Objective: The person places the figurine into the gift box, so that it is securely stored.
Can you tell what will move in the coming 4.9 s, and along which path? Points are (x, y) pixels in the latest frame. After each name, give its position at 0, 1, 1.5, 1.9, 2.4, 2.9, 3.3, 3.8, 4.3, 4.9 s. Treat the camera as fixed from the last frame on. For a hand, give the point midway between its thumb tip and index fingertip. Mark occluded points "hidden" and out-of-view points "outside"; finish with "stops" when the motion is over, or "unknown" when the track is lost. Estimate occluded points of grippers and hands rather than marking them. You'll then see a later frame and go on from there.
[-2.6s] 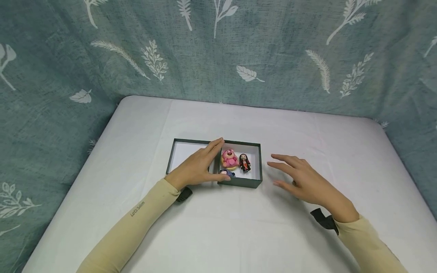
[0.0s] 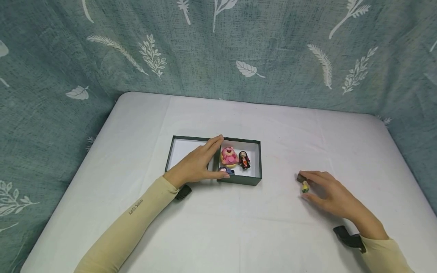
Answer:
small figurine with yellow shirt and green shorts: (304, 184) (308, 186) (307, 186) (305, 182) (299, 178) (287, 172) (278, 163) (259, 158) (249, 158) (247, 164)
right hand: (303, 183) (308, 184) (307, 184) (305, 182) (300, 177) (287, 171) (278, 163) (262, 157) (251, 158) (248, 163)

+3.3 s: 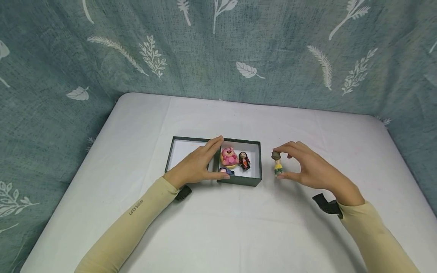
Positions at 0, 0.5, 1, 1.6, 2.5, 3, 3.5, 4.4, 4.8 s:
small figurine with yellow shirt and green shorts: (278, 164) (259, 159) (249, 159) (247, 165) (245, 169) (245, 172) stops
right hand: (278, 163) (262, 158) (251, 159) (248, 164) (248, 170) stops

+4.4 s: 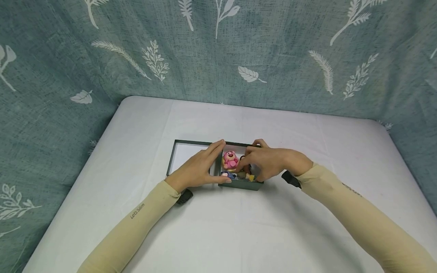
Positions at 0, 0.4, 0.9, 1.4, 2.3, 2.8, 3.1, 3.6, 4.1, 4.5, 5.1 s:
right hand: (251, 175) (250, 175) (249, 176) (249, 176) (249, 168) (249, 174) (249, 174) (248, 174) (246, 172) (221, 171) (214, 166)

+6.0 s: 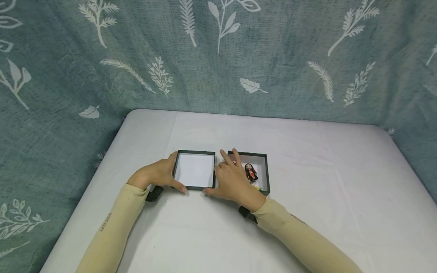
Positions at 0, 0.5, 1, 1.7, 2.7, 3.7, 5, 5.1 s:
dark green gift box lid with white lining: (195, 170) (196, 163) (212, 153) (239, 150) (248, 138) (251, 146) (248, 164) (248, 165)
left hand: (189, 168) (192, 164) (204, 154) (223, 145) (230, 145) (232, 149) (237, 169) (237, 170)
right hand: (217, 181) (218, 170) (235, 163) (261, 160) (272, 150) (273, 150) (264, 171) (263, 171)

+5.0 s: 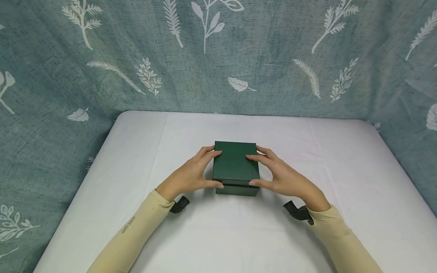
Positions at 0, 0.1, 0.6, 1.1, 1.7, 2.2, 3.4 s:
right hand: (252, 168) (251, 169) (253, 169) (255, 171) (254, 175) stops

